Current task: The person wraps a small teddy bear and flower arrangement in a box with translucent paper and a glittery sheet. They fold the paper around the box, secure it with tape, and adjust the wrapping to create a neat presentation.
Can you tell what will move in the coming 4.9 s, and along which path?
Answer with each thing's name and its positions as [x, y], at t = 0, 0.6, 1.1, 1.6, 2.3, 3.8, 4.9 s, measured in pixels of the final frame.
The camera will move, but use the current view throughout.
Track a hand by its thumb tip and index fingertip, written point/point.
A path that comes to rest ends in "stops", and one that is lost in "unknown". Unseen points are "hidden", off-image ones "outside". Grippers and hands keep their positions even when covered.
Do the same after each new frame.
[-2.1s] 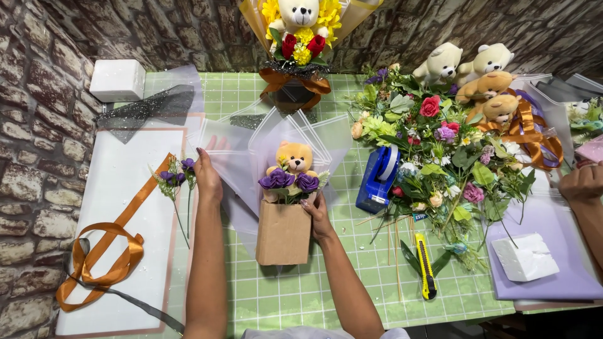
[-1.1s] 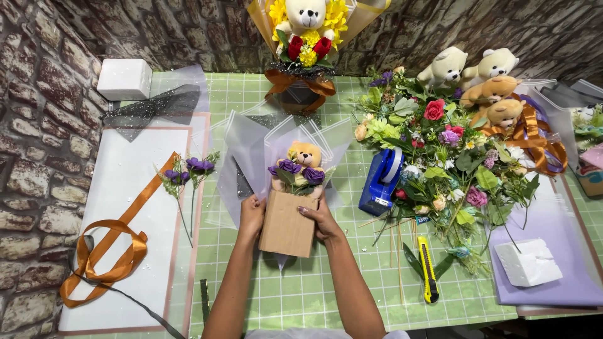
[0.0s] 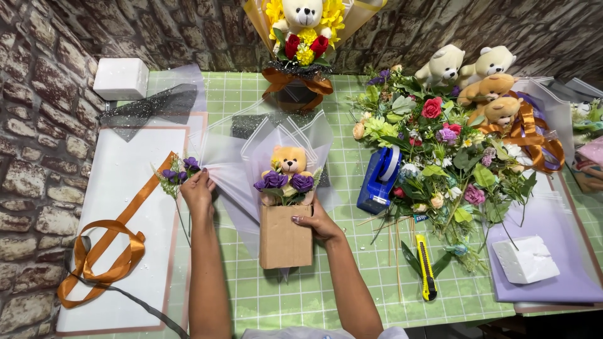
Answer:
teddy bear and purple flower box bouquet with translucent lilac wrapping: [286, 198] [291, 194] [280, 199] [283, 199] [292, 196] [283, 182] [289, 184]
left hand: [205, 170]/[206, 168] [240, 178]/[241, 174] [239, 186]/[252, 174] [257, 194]/[257, 184] [282, 218]/[272, 206] [283, 221]/[258, 195] [281, 225]/[265, 198]
right hand: [288, 218]/[300, 183] [293, 211]/[306, 192] [294, 209]/[301, 183] [295, 202]/[313, 177] [309, 198]/[327, 173] [298, 210]/[305, 177] [314, 187]/[309, 177]

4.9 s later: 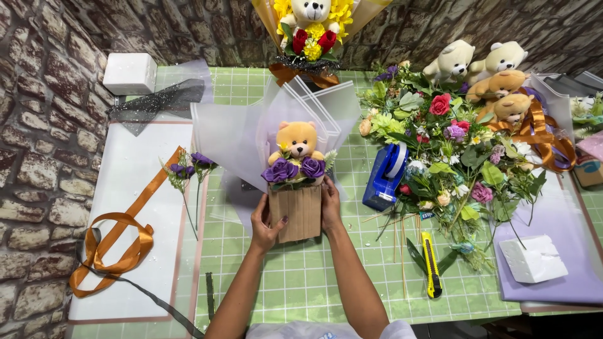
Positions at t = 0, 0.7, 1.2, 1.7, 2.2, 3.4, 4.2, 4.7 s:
teddy bear and purple flower box bouquet with translucent lilac wrapping: [296, 179] [295, 183] [291, 180] [291, 175] [291, 159] stops
left hand: [288, 219]/[273, 192] [285, 217]/[269, 193] [277, 215]/[258, 193] [300, 226]/[297, 219] [270, 226]/[274, 222] [296, 232]/[288, 216] [283, 228]/[280, 228] [270, 236]/[267, 239]
right hand: [321, 182]/[316, 171] [322, 184]/[319, 182] [305, 204]/[313, 173] [302, 164]/[295, 136] [317, 172]/[287, 137] [302, 198]/[297, 197] [304, 198]/[302, 196] [316, 185]/[311, 159]

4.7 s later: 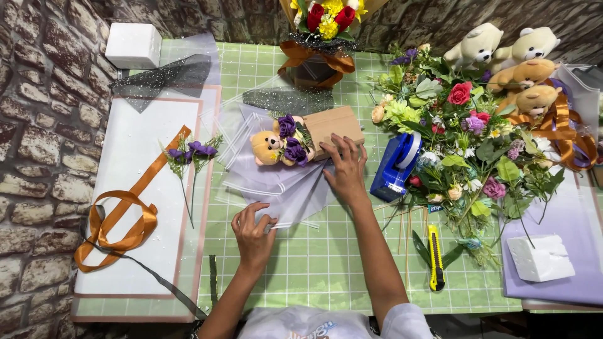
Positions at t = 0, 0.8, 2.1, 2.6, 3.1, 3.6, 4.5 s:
teddy bear and purple flower box bouquet with translucent lilac wrapping: [301, 141] [298, 137] [302, 157] [294, 165] [298, 166] [300, 166] [286, 154]
left hand: [275, 221]/[272, 225] [265, 213]/[263, 222] [275, 206]/[267, 199] [290, 199]/[265, 188] [307, 206]/[276, 189] [299, 204]/[275, 188] [309, 224]/[297, 183]
right hand: [325, 172]/[321, 145] [320, 162]/[309, 134] [322, 170]/[339, 152] [318, 188]/[324, 176] [308, 184]/[322, 166] [304, 188]/[322, 164] [297, 199]/[293, 191]

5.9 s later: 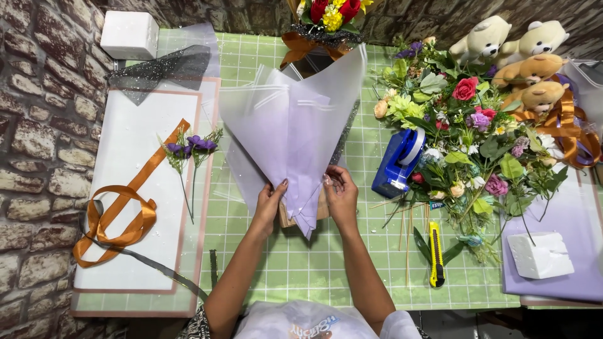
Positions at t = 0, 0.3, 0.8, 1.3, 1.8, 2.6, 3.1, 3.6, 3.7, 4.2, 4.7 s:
right hand: [323, 177]/[327, 166] [316, 177]/[325, 187] [318, 180]/[321, 175] [319, 172]/[324, 190] [324, 174]/[323, 182] [325, 186]/[327, 183] [324, 184]/[324, 184] [325, 190]/[325, 193] [318, 192]/[318, 194] [322, 185]/[321, 185] [316, 201]/[317, 199]

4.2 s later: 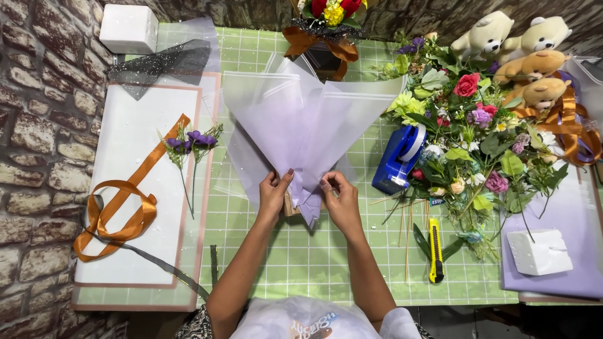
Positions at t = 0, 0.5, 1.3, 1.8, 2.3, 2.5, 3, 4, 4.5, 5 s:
right hand: [323, 180]/[321, 180] [316, 196]/[317, 194] [315, 201]/[313, 201] [299, 201]/[302, 200] [293, 194]/[289, 185] [289, 191]/[291, 192] [293, 189]/[291, 193] [293, 195]/[290, 195] [309, 182]/[309, 185] [315, 181]/[314, 185]

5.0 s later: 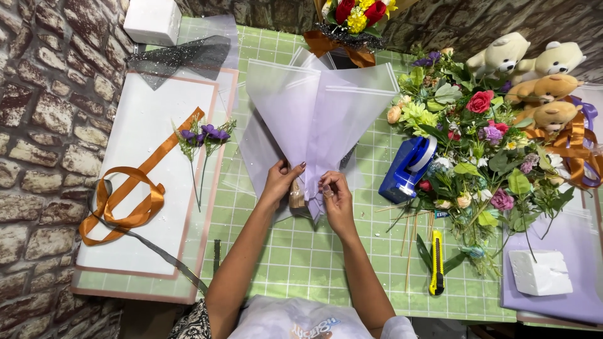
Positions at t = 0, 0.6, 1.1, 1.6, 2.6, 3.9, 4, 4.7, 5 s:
left hand: [308, 164]/[299, 159] [304, 176]/[295, 159] [306, 177]/[295, 159] [307, 189]/[311, 183] [308, 194]/[305, 194] [283, 185]/[277, 181] [299, 189]/[285, 166] [314, 179]/[289, 156] [314, 179]/[291, 156]
right hand: [326, 182]/[325, 186] [301, 196]/[305, 194] [328, 184]/[331, 185] [327, 182]/[327, 184] [316, 194]/[310, 188] [315, 184]/[316, 176] [318, 187]/[313, 173] [318, 173]/[311, 161] [323, 159]/[315, 156]

